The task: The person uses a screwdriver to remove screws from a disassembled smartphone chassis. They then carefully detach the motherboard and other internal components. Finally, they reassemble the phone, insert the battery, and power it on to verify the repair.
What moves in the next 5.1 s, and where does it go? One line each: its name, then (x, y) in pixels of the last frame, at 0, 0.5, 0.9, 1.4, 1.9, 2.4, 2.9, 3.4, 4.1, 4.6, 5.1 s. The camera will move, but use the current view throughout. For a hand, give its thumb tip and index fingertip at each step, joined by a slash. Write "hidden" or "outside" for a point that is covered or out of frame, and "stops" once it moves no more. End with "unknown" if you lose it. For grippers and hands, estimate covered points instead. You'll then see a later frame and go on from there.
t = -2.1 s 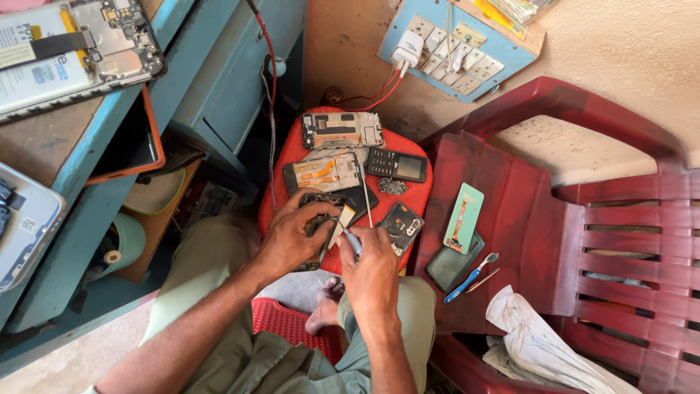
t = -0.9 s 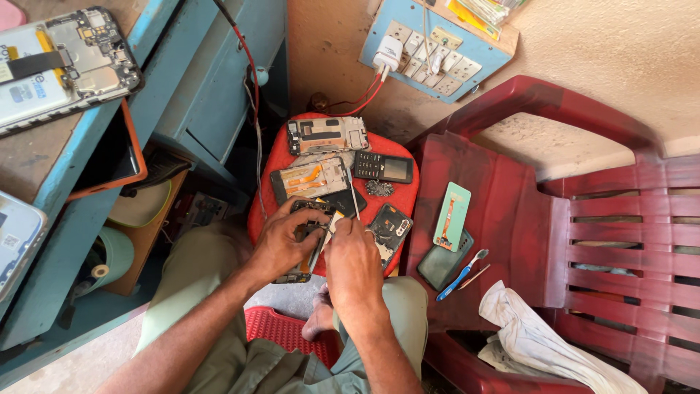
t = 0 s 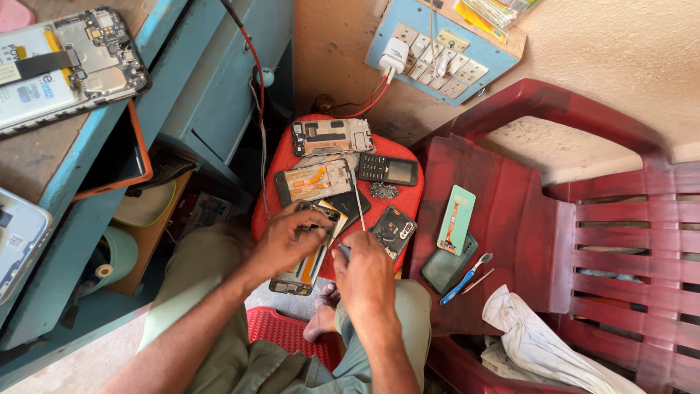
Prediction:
smartphone chassis with orange flex cables: (308, 250) (279, 221) (292, 225) (294, 221) (297, 228) (308, 233) (310, 236) (318, 248) stops
small blue-grey screwdriver: (342, 250) (431, 248) (374, 259) (413, 242) (406, 255) (395, 250) (402, 261) (365, 237) stops
small motherboard with metal shields: (388, 250) (388, 250) (388, 250) (388, 250) (388, 250) (384, 254) (395, 255) (337, 223) stops
left hand: (321, 232)/(326, 224) (281, 192)/(278, 162) (297, 196)/(297, 183) (302, 191)/(301, 184) (306, 201)/(307, 192) (318, 206)/(320, 199) (321, 209)/(322, 201) (324, 227)/(328, 209) (326, 234)/(329, 188) (324, 234)/(335, 194) (324, 231)/(334, 193)
right hand: (336, 249)/(348, 244) (426, 254)/(427, 247) (364, 260)/(365, 253) (398, 242)/(405, 252) (388, 253)/(398, 247) (382, 265)/(397, 247) (396, 262)/(412, 244) (343, 238)/(358, 211) stops

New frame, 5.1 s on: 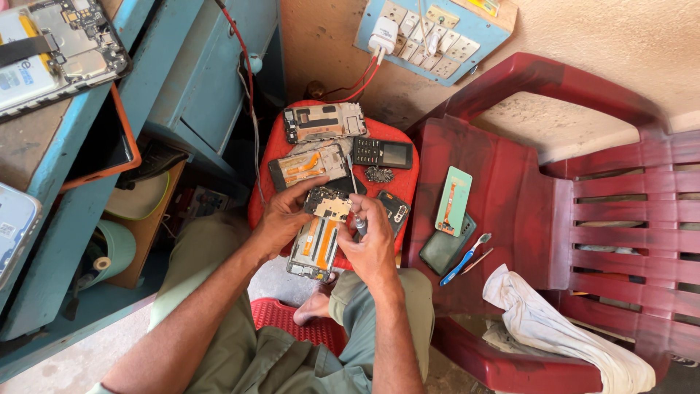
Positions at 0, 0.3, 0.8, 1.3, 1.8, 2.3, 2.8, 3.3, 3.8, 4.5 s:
smartphone chassis with orange flex cables: (317, 235) (316, 232) (313, 227) (309, 223) (316, 225) stops
small blue-grey screwdriver: (360, 224) (373, 225) (398, 228) (399, 232) (370, 227) (363, 234) (358, 232) (346, 221) (344, 218) (350, 229)
small motherboard with metal shields: (329, 204) (344, 204) (374, 206) (379, 224) stops
left hand: (319, 218)/(328, 179) (321, 208)/(323, 174) (317, 200)/(316, 178) (313, 195)/(312, 185) (323, 202)/(327, 190) (325, 206)/(328, 194) (327, 210)/(327, 202) (326, 207)/(326, 199) stops
right hand: (342, 225)/(353, 196) (352, 221)/(369, 195) (378, 221)/(397, 200) (381, 238)/(397, 219) (369, 240)/(380, 216) (352, 227)/(360, 217) (348, 225)/(359, 221) (348, 220)/(352, 220) (346, 219)/(353, 221) (341, 227)/(350, 217)

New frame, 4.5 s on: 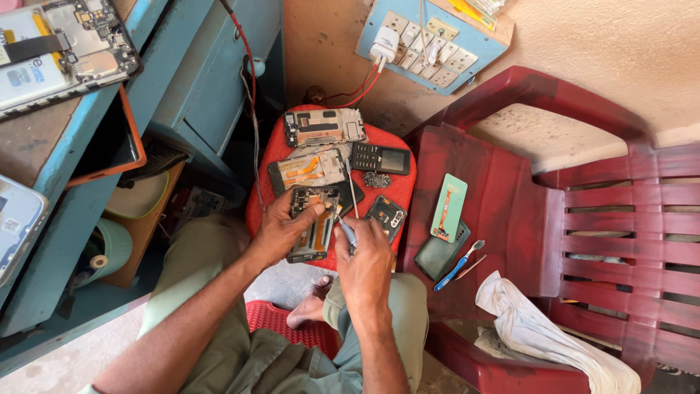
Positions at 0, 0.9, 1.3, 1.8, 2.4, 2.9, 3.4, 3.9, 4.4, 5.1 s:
smartphone chassis with orange flex cables: (314, 224) (315, 237) (315, 249) (314, 248) (312, 250) (312, 241) (311, 242) (315, 246) stops
small blue-grey screwdriver: (348, 232) (355, 234) (350, 235) (352, 237) (356, 238) (356, 243) (356, 245) (354, 241) (352, 241) (360, 244)
left hand: (319, 209)/(320, 199) (323, 211)/(325, 193) (326, 216)/(333, 211) (324, 215)/(332, 213) (325, 218)/(333, 216) (324, 216)/(331, 210) (325, 218)/(331, 210) (328, 218)/(334, 210) stops
right hand: (339, 229)/(348, 220) (344, 231)/(353, 219) (340, 234)/(350, 222) (341, 235)/(347, 222) (342, 236)/(348, 221) (347, 241)/(354, 230) (345, 241)/(352, 229) (344, 240)/(351, 226) (339, 239)/(348, 226) (352, 238)/(360, 230)

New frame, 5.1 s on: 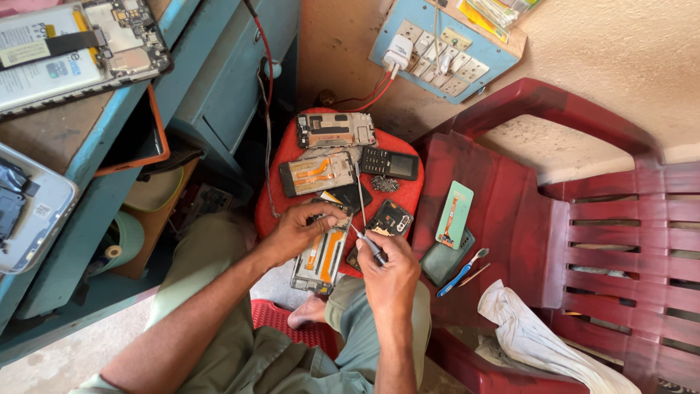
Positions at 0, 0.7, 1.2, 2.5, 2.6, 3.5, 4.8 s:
smartphone chassis with orange flex cables: (322, 250) (321, 244) (321, 240) (318, 239) (317, 238) (315, 239) (338, 256)
small blue-grey screwdriver: (370, 246) (365, 248) (361, 247) (350, 234) (357, 244) (362, 243) (389, 245)
left hand: (335, 221)/(343, 217) (337, 221)/(344, 214) (336, 223)/(347, 214) (333, 224)/(346, 211) (332, 224)/(345, 210) (330, 226)/(344, 213) (340, 236)/(353, 233)
right hand: (362, 240)/(370, 232) (356, 243)/(364, 234) (353, 245)/(359, 232) (354, 229)/(360, 241) (346, 243)/(366, 232) (349, 232)/(357, 229) (380, 238)/(380, 238)

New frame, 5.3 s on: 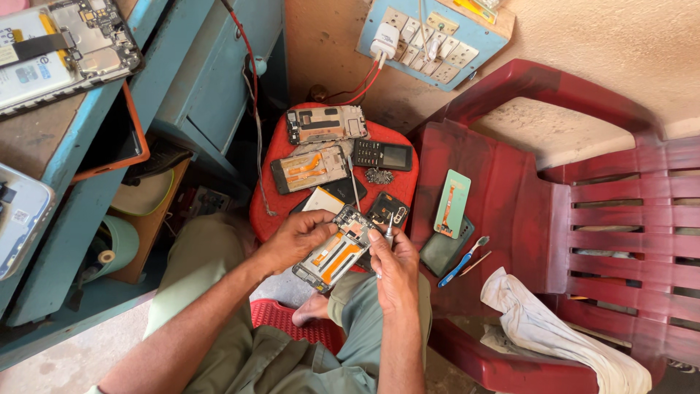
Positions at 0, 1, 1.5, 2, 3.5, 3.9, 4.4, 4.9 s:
smartphone chassis with orange flex cables: (337, 250) (309, 220) (305, 216) (310, 233) (336, 234) stops
small blue-grey screwdriver: (387, 238) (410, 226) (353, 222) (374, 228) hidden hidden hidden hidden
left hand: (334, 228)/(343, 228) (305, 205)/(315, 189) (301, 201)/(309, 180) (315, 219)/(327, 196) (328, 235)/(331, 221) stops
right hand: (373, 233)/(375, 228) (405, 230)/(412, 220) (345, 225)/(355, 220) (359, 217)/(364, 205) (354, 230)/(358, 217) (346, 236)/(353, 216) (351, 230)/(355, 215) (351, 231)/(354, 218)

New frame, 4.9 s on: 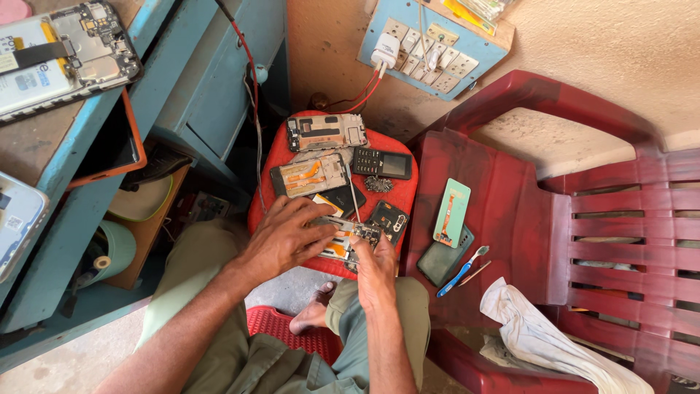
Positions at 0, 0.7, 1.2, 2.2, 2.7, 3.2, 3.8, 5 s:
smartphone chassis with orange flex cables: (339, 243) (326, 257) (331, 237) (335, 233) (333, 233) (327, 232) (327, 236) (325, 239)
left hand: (326, 244)/(332, 233) (334, 248)/(331, 240) (330, 224)/(322, 226) (328, 224)/(329, 217) (333, 226)/(328, 204) (338, 226)/(338, 208) (338, 226)/(328, 199) (338, 230)/(328, 199)
right hand: (353, 238)/(356, 226) (359, 241)/(357, 235) (366, 240)/(374, 220) (364, 232)/(368, 228) (353, 233)/(375, 212) (345, 235)/(361, 214) (347, 232)/(351, 220) (346, 236)/(348, 225)

